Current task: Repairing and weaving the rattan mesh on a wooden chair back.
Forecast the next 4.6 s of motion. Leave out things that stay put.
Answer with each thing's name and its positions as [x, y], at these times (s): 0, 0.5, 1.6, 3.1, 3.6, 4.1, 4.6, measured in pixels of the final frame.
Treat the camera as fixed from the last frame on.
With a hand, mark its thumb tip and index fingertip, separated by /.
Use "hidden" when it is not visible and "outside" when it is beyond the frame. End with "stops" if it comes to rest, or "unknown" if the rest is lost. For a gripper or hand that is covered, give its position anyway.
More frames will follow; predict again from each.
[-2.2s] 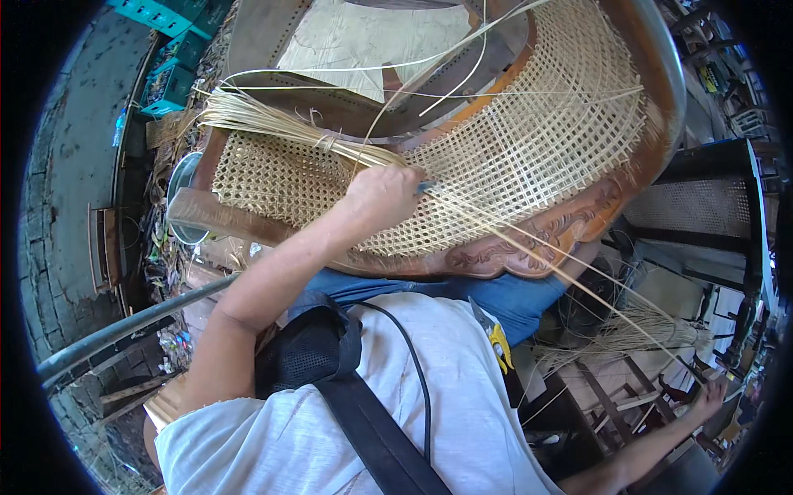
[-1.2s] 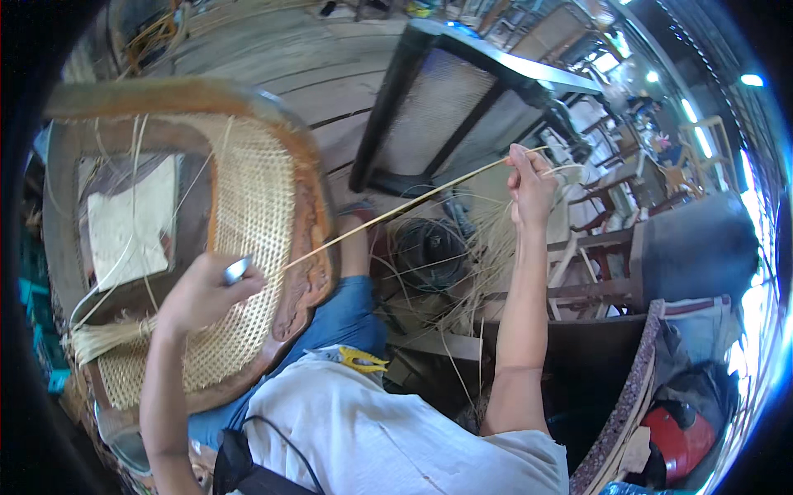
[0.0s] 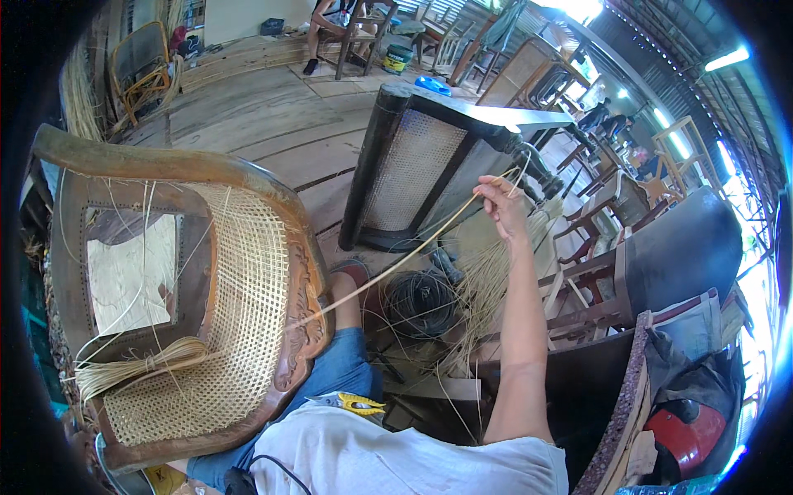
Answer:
long rattan strand: [335, 303] [318, 364] [298, 331] [231, 319] [297, 313] [302, 319] [304, 342]
metal weaving tool with pale blue handle: hidden [124, 368] [230, 379] [185, 391] [248, 365] [153, 415] [158, 421]
left hand: [89, 405]/[86, 400] [147, 396]/[145, 388] [254, 389]/[258, 393] [184, 363]/[186, 368] [263, 373]/[263, 364] [168, 419]/[166, 425] [171, 431]/[170, 428]
right hand: [485, 186]/[482, 179] [501, 174]/[504, 167] [369, 242]/[362, 234] [332, 331]/[321, 312] [278, 323]/[271, 316] [471, 195]/[474, 186] [551, 211]/[544, 222]

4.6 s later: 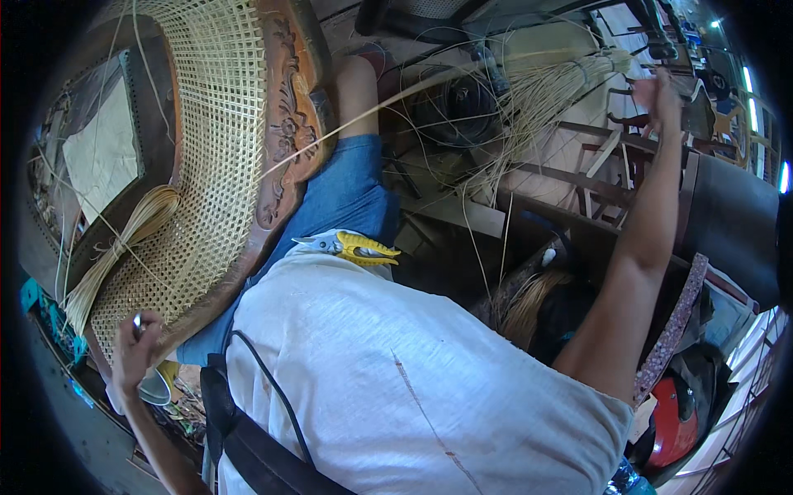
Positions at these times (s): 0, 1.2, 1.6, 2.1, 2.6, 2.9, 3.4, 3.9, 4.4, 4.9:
long rattan strand: [297, 155] [331, 118] [282, 84] [355, 72] [307, 103] [339, 33] [342, 89] [337, 19] [276, 39] [327, 88]
metal weaving tool with pale blue handle: [138, 325] [270, 190] [233, 189] [239, 201] [137, 314] [193, 194] [66, 333] [177, 190] hidden hidden
white lump of wax: hidden [314, 172] [271, 151] [309, 110] [422, 28] [247, 111] [592, 59] [241, 76] [569, 28] [481, 25]
left hand: [152, 329]/[151, 325] [281, 192]/[289, 190] [259, 198]/[257, 200] [260, 211]/[262, 211] [148, 309]/[142, 295] [209, 193]/[213, 180] [73, 316]/[68, 310] [197, 188]/[200, 168] unknown
right hand: [650, 72]/[638, 78] [317, 170]/[312, 147] [275, 154]/[272, 134] [301, 122]/[314, 112] [401, 43]/[426, 35] [235, 129]/[256, 85] [576, 50]/[584, 59] [236, 102]/[264, 54] [556, 21]/[562, 29] [483, 37]/[489, 28]

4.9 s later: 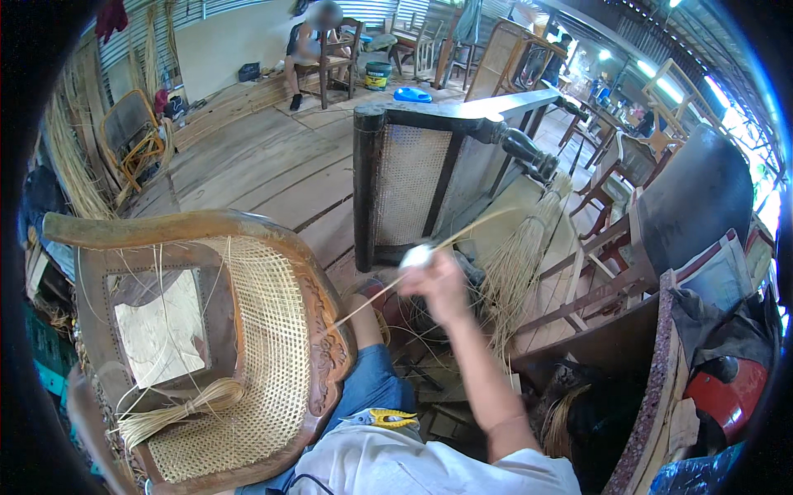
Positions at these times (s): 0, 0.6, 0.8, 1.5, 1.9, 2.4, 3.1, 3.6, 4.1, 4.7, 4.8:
long rattan strand: [347, 317] [361, 345] [231, 417] [243, 416] [153, 433] [190, 408] [212, 407] [225, 407] [207, 419] [241, 440] [243, 443]
metal weaving tool with pale blue handle: hidden [230, 397] [159, 400] [144, 414] [166, 415] [182, 415] [170, 425] [221, 418] [275, 388] [275, 372] [277, 374]
white lump of wax: [416, 259] [486, 276] [574, 353] hidden hidden hidden hidden hidden hidden hidden hidden
right hand: [419, 267]/[422, 258] [482, 288]/[488, 285] [563, 349]/[568, 354] [471, 309]/[463, 277] [307, 315]/[302, 311] [199, 402]/[199, 398] [286, 384]/[285, 381] [294, 376]/[299, 375] [301, 362]/[306, 359] [290, 392]/[284, 380] [294, 392]/[286, 379]

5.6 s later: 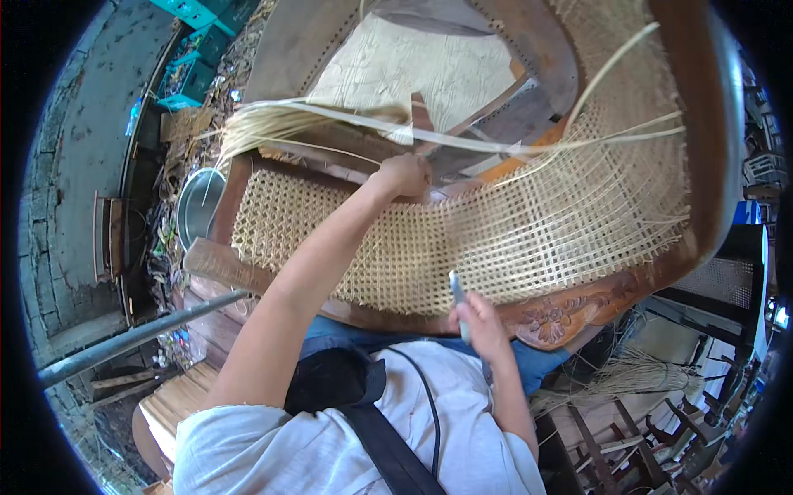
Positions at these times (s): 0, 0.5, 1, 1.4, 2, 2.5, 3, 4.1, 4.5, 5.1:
long rattan strand: [347, 153] [422, 202] [430, 202] [386, 176] [382, 174] [480, 220] [445, 209] [445, 215] [479, 223] [450, 211]
metal weaving tool with pale blue handle: [460, 303] [448, 230] [467, 222] [461, 223] [463, 221] [517, 268] [466, 244] [469, 237] [527, 274] [473, 242]
left hand: [425, 185]/[424, 180] [415, 195]/[415, 192] [425, 194]/[428, 193] [428, 197]/[434, 196] [431, 202]/[435, 202] [470, 210]/[471, 212] [441, 199]/[442, 198] [439, 213]/[445, 210] [450, 215]/[458, 211] [449, 205]/[449, 203]
right hand: [457, 308]/[452, 307] [448, 229]/[448, 227] [449, 218]/[448, 221] [446, 217]/[444, 220] [446, 216]/[444, 220] [494, 238]/[499, 254] [458, 228]/[460, 239] [452, 220]/[462, 229] [509, 239]/[516, 259] [465, 233]/[465, 240]

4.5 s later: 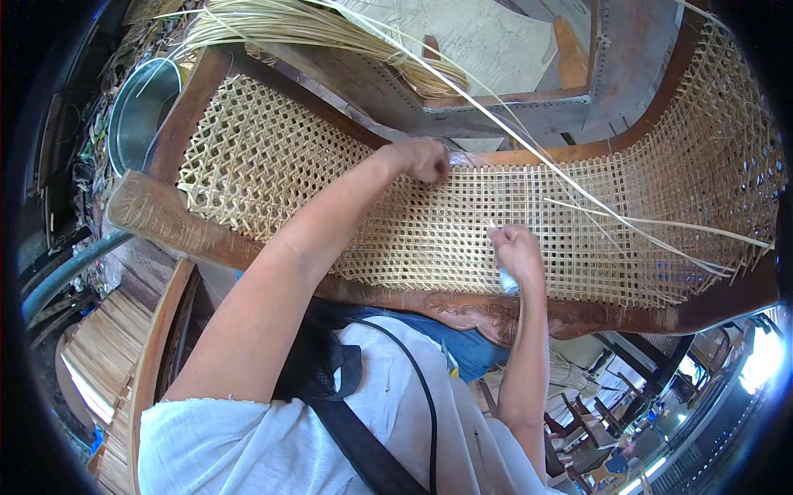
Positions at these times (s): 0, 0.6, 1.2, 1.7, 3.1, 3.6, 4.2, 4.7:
long rattan strand: [468, 204] [434, 176] [431, 185] [468, 212] [439, 189] [467, 217] [444, 194] [451, 198]
metal weaving tool with pale blue handle: [504, 272] [453, 219] [449, 218] [509, 278] [450, 224] [497, 280] [461, 239] [459, 236]
left hand: [437, 183]/[445, 180] [436, 170]/[434, 168] [434, 183]/[437, 179] [432, 188]/[436, 183] [439, 191]/[444, 189] [442, 188]/[448, 184] [450, 187]/[447, 189] [450, 193]/[452, 190]
right hand: [496, 233]/[496, 254] [445, 206]/[445, 215] [440, 195]/[439, 205] [501, 239]/[504, 261] [440, 198]/[450, 209] [499, 241]/[496, 252] [455, 224]/[453, 229] [450, 215]/[447, 224]

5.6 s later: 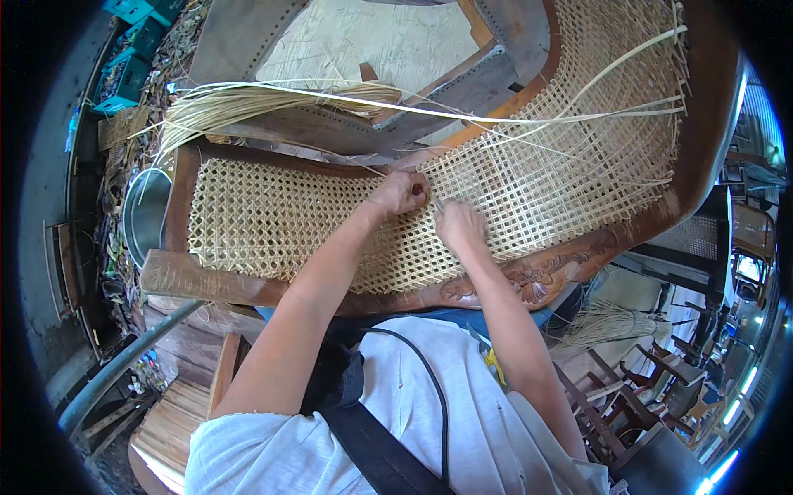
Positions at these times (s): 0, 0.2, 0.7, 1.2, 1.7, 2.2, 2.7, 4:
long rattan strand: [430, 198] [435, 200] [389, 175] [476, 217] [440, 174] [425, 192] [432, 197] [447, 199]
metal weaving tool with pale blue handle: [439, 205] [457, 203] [421, 191] [552, 240] [497, 224] [443, 209] [440, 206] hidden
left hand: [422, 198]/[424, 193] [417, 200]/[424, 193] [366, 163]/[361, 157] [417, 178]/[413, 171] [436, 169]/[437, 163] [423, 186]/[424, 177] [431, 194]/[434, 189] [445, 196]/[447, 193]
right hand: [445, 218]/[448, 219] [471, 214]/[469, 210] [422, 193]/[426, 189] [537, 237]/[537, 238] [496, 238]/[498, 223] [457, 212]/[457, 210] [450, 208]/[455, 209] [454, 215]/[462, 212]

